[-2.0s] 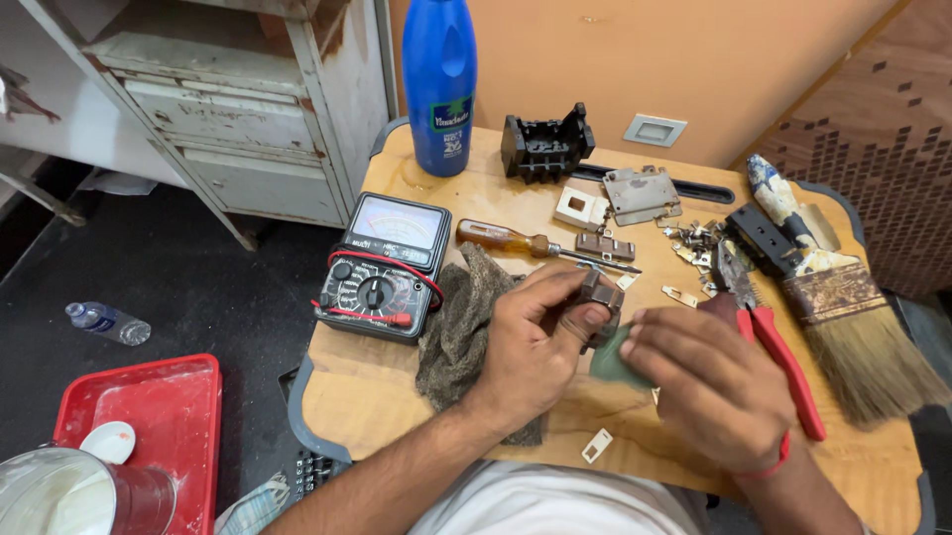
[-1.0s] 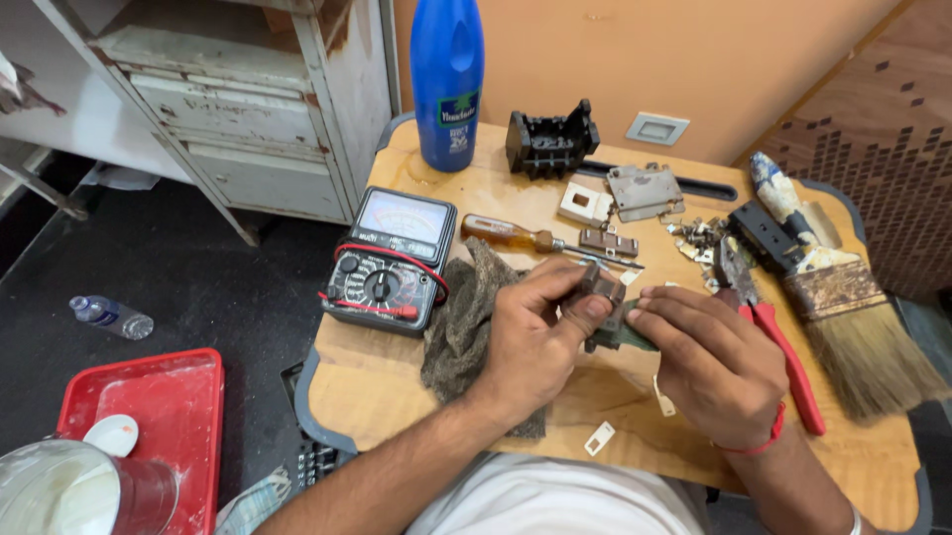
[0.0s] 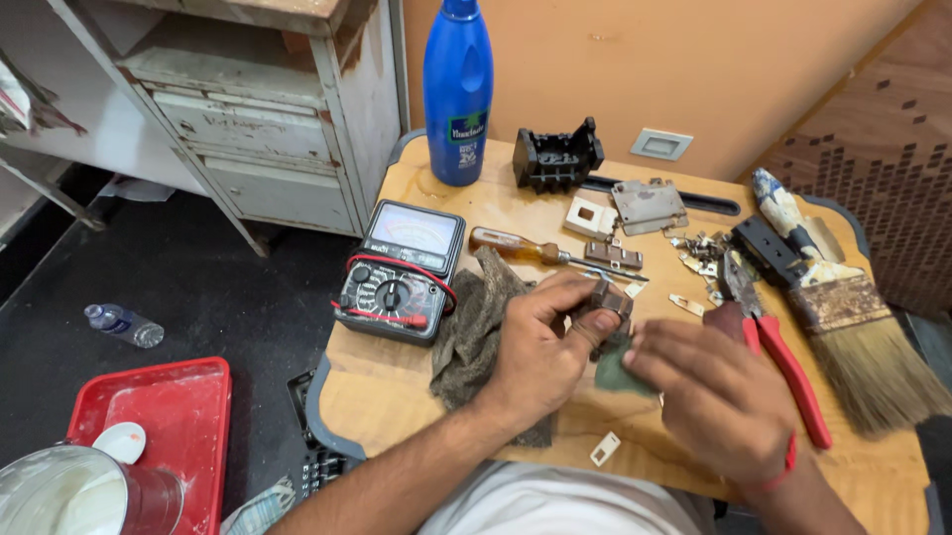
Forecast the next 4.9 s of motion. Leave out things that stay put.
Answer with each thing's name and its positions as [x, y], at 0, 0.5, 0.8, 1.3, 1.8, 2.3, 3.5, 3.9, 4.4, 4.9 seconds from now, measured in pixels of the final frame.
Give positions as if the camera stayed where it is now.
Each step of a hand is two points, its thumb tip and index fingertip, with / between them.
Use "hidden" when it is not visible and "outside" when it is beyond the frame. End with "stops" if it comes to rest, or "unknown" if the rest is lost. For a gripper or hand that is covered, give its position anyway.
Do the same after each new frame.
E-shaped metal core: [610, 306] [611, 309] [612, 309] [551, 261] [536, 246] [560, 249] [606, 310] [661, 393] [695, 453] [675, 329]
green sandpaper piece: [619, 370] [610, 379] [621, 368] [649, 311] [638, 325] [638, 325] [638, 325] [638, 325] [638, 325] hidden
grey-brown cloth rag: [473, 336] [473, 336] [473, 336] [473, 336] [516, 400] [634, 322] [646, 341] [547, 325] [812, 226] [909, 233]
left hand: [611, 319]/[614, 300] [611, 322]/[615, 299] [620, 331]/[619, 311] [543, 257]/[560, 249] [536, 243]/[542, 236] [573, 268]/[565, 245] [614, 314]/[621, 282] [656, 393]/[678, 360] [662, 447]/[704, 436] [639, 359]/[683, 344]
right hand: [665, 354]/[643, 341] [670, 364]/[648, 347] [672, 360]/[646, 347] [679, 321]/[666, 312] [518, 331]/[533, 318] [727, 258]/[720, 245] [669, 254]/[658, 225] [663, 259]/[664, 257] [868, 61]/[874, 65] [862, 214]/[872, 184]

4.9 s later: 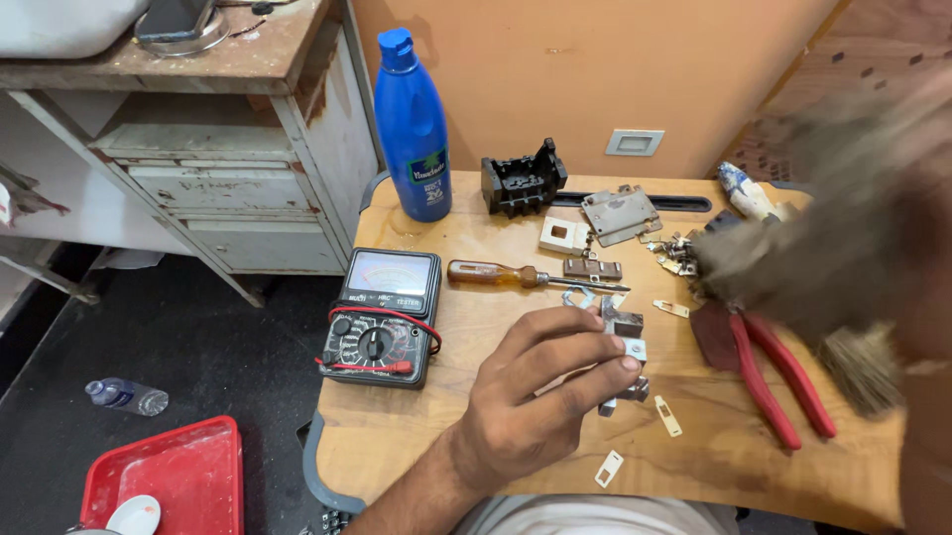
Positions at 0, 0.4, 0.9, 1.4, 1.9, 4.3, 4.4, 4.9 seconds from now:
E-shaped metal core: [625, 348] [630, 362] [657, 314] [633, 320] [596, 300] [440, 238] [426, 244] [525, 250]
grey-brown cloth rag: [826, 230] [673, 355] [666, 364] [716, 316] [683, 313] [542, 114] [548, 124] [477, 272]
left hand: [598, 379]/[629, 364] [599, 412]/[628, 379] [595, 354]/[570, 283] [606, 357]/[622, 327] [592, 342]/[596, 310] [444, 287]/[453, 249] [441, 285]/[453, 249] [516, 289]/[534, 273]
right hand: [799, 205]/[801, 176] [639, 323]/[626, 310] [683, 271]/[697, 269] [772, 241]/[764, 254] [621, 346]/[621, 325] outside [612, 38]/[606, 18] [605, 336]/[605, 309]

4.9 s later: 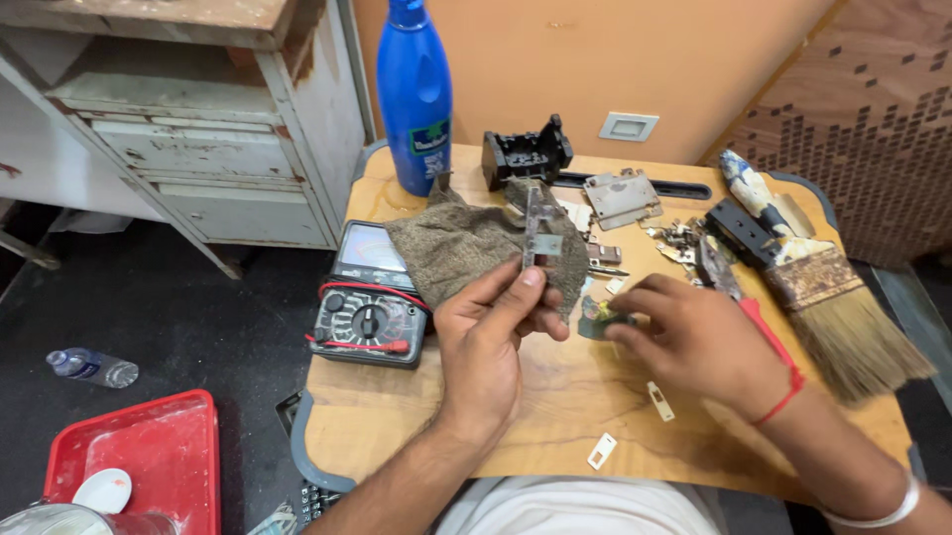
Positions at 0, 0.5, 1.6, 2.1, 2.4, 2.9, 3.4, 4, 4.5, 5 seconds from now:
E-shaped metal core: [541, 238] [598, 281] [612, 295] [615, 311] [599, 290] [609, 295] [608, 296] [604, 301] [606, 307] [605, 309]
green sandpaper piece: [601, 321] [631, 326] [648, 322] [640, 332] [645, 311] [639, 326] [638, 327] [624, 333] stops
left hand: [531, 278]/[548, 263] [588, 323]/[606, 299] [606, 336]/[592, 296] [603, 338]/[594, 309] [596, 327]/[583, 300] [602, 335]/[592, 301] [602, 335]/[590, 318] [598, 340]/[583, 323] stops
right hand: [613, 330]/[613, 302] [636, 347]/[619, 305] [653, 298]/[654, 278] [643, 298]/[635, 282] [660, 296]/[653, 279] [642, 296]/[651, 288] [641, 301]/[646, 289] [636, 306]/[642, 296] stops

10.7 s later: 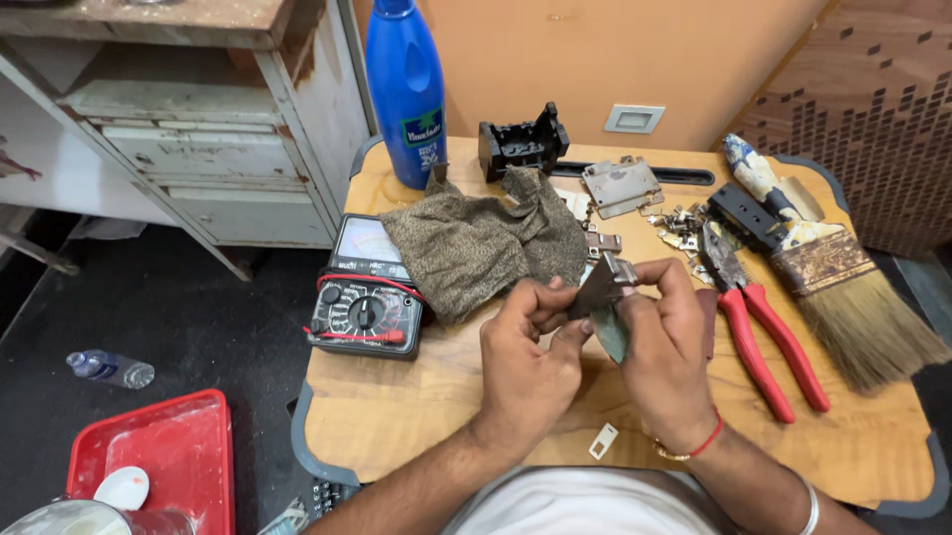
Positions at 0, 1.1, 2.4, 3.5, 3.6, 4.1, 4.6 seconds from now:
E-shaped metal core: [601, 285] [605, 277] [619, 286] [637, 306] [612, 286] [636, 299] [647, 311]
green sandpaper piece: [610, 331] [626, 330] [634, 343] [650, 337] [623, 344] [639, 343] [642, 340]
left hand: [584, 320]/[576, 301] [589, 318]/[582, 295] [600, 324]/[591, 307] [608, 336]/[598, 316] [601, 331]/[591, 306] [613, 340]/[603, 318] [620, 346]/[616, 324]
right hand: [635, 281]/[625, 273] [631, 288]/[618, 286] [669, 306]/[658, 311] [679, 297]/[670, 311] [671, 319]/[658, 330] [679, 303]/[671, 316] [681, 302]/[671, 316]

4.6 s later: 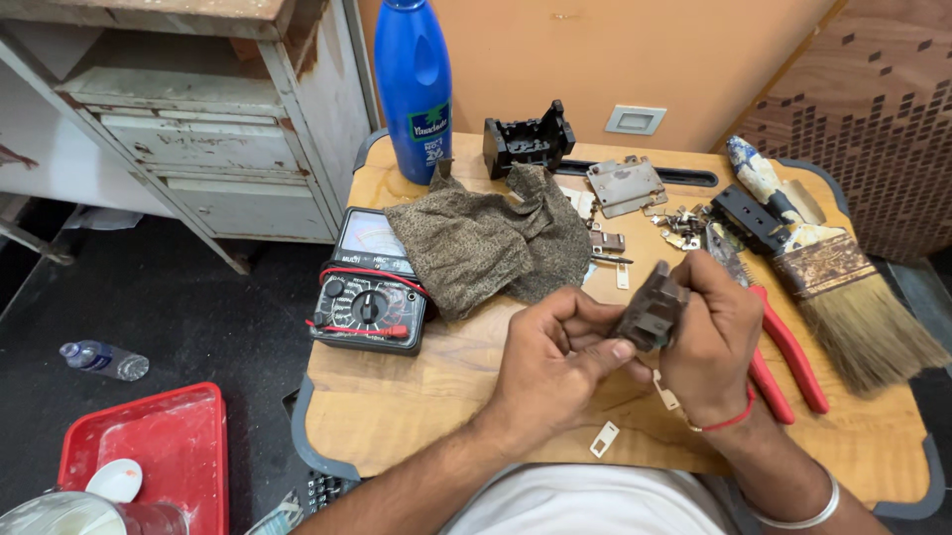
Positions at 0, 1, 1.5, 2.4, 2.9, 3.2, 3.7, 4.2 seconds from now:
E-shaped metal core: [652, 309] [635, 295] [642, 306] [650, 307] [634, 297] [634, 300] [629, 292] [627, 295]
left hand: [624, 343]/[620, 322] [613, 330]/[605, 308] [615, 336]/[608, 314] [621, 341]/[615, 317] [613, 333]/[609, 309] stops

